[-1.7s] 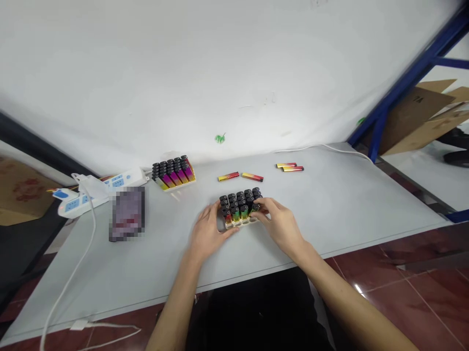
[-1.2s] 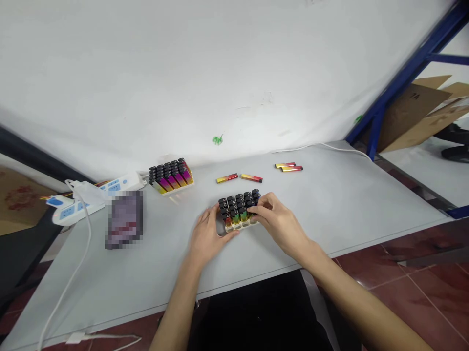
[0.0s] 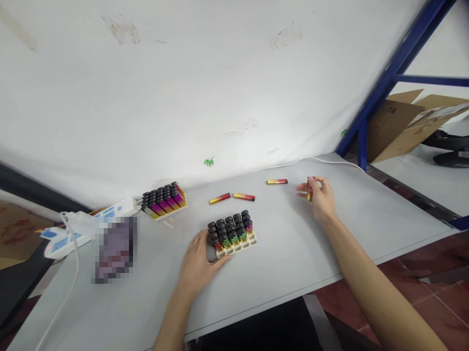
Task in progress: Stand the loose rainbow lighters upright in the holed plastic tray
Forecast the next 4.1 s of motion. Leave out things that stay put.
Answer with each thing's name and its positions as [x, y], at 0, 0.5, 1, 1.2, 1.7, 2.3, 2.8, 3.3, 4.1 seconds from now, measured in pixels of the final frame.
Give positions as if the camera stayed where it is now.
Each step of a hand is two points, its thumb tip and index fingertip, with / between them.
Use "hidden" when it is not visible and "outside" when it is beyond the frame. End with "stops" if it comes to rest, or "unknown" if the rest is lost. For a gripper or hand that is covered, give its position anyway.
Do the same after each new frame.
red and yellow lighter: [310, 189] [304, 185] [301, 189] [302, 194] [298, 197] [289, 195] [257, 228] [252, 230] [251, 232]
right hand: [309, 179]/[310, 181] [302, 182]/[294, 183] [302, 183]/[298, 194] [304, 184]/[304, 201] [301, 186]/[303, 204] [292, 191]/[285, 201] [258, 232]/[259, 224] [255, 230]/[258, 231] [286, 185]/[286, 185]

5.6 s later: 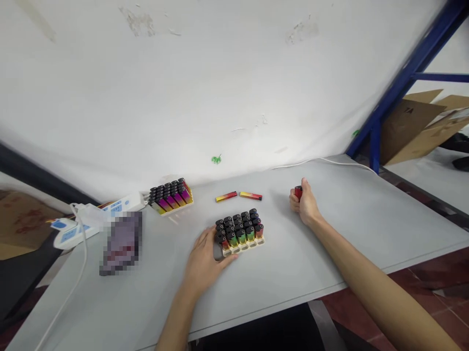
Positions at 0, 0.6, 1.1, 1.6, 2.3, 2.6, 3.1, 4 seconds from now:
red and yellow lighter: [298, 193] [296, 196] [294, 198] [293, 198] [286, 195] [273, 210] [227, 247] [226, 247]

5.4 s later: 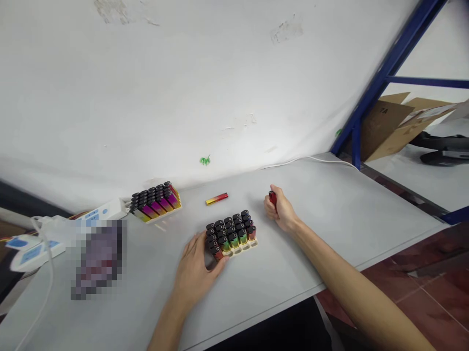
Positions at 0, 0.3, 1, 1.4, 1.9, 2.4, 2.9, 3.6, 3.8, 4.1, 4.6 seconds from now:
red and yellow lighter: [273, 199] [275, 197] [272, 198] [262, 206] [228, 249] stops
red and yellow lighter: [217, 199] [217, 199] [217, 199] [217, 199] [217, 199] [217, 199] [247, 196] [271, 196] [272, 197] [273, 197] [267, 206]
right hand: [270, 185]/[276, 207] [272, 186]/[278, 206] [271, 186]/[272, 205] [258, 203]/[263, 204] [224, 257]/[228, 252] [227, 196]/[227, 197] [245, 190]/[247, 190] [269, 184]/[270, 200] [271, 184]/[271, 200] [271, 185]/[272, 200] [264, 194]/[264, 201]

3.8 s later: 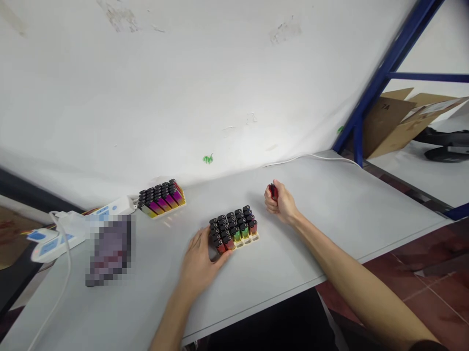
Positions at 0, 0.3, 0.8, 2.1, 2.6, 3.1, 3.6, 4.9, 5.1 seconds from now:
white holed tray of rainbow lighters: [234, 230] [234, 230] [234, 230] [234, 230] [180, 225] [174, 219] [170, 214] stops
green and yellow lighter: [244, 230] [244, 230] [244, 230] [245, 229] [190, 220] [184, 216] [179, 212] stops
red and yellow lighter: [253, 227] [253, 227] [253, 227] [253, 225] [199, 216] [193, 212] [187, 208] stops
red and yellow lighter: [221, 247] [221, 247] [221, 247] [221, 247] [167, 241] [161, 234] [155, 227] stops
red and yellow lighter: [229, 243] [229, 243] [229, 243] [229, 242] [176, 236] [170, 229] [164, 223] stops
red and yellow lighter: [273, 192] [275, 192] [268, 201] [238, 237] [185, 229] [178, 224] [172, 219] stops
left hand: [228, 247]/[215, 227] [228, 247]/[216, 227] [228, 247]/[216, 227] [226, 249]/[211, 223] [182, 242]/[161, 223] unknown
right hand: [272, 180]/[272, 195] [272, 181]/[273, 196] [266, 189]/[266, 197] [262, 211]/[260, 207] [272, 209]/[272, 206] [274, 210]/[272, 208] stops

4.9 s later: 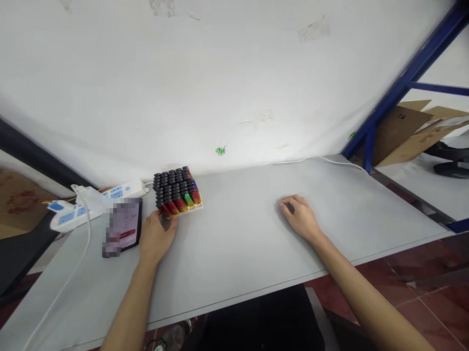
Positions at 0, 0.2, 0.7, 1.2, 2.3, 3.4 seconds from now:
white holed tray of rainbow lighters: [180, 200] [180, 200] [180, 200] [179, 201] hidden [240, 223]
right hand: [282, 205]/[280, 206] [282, 205]/[280, 206] [282, 205]/[280, 206] [282, 205]/[280, 206] [269, 209]/[267, 203] [219, 219]/[232, 205]

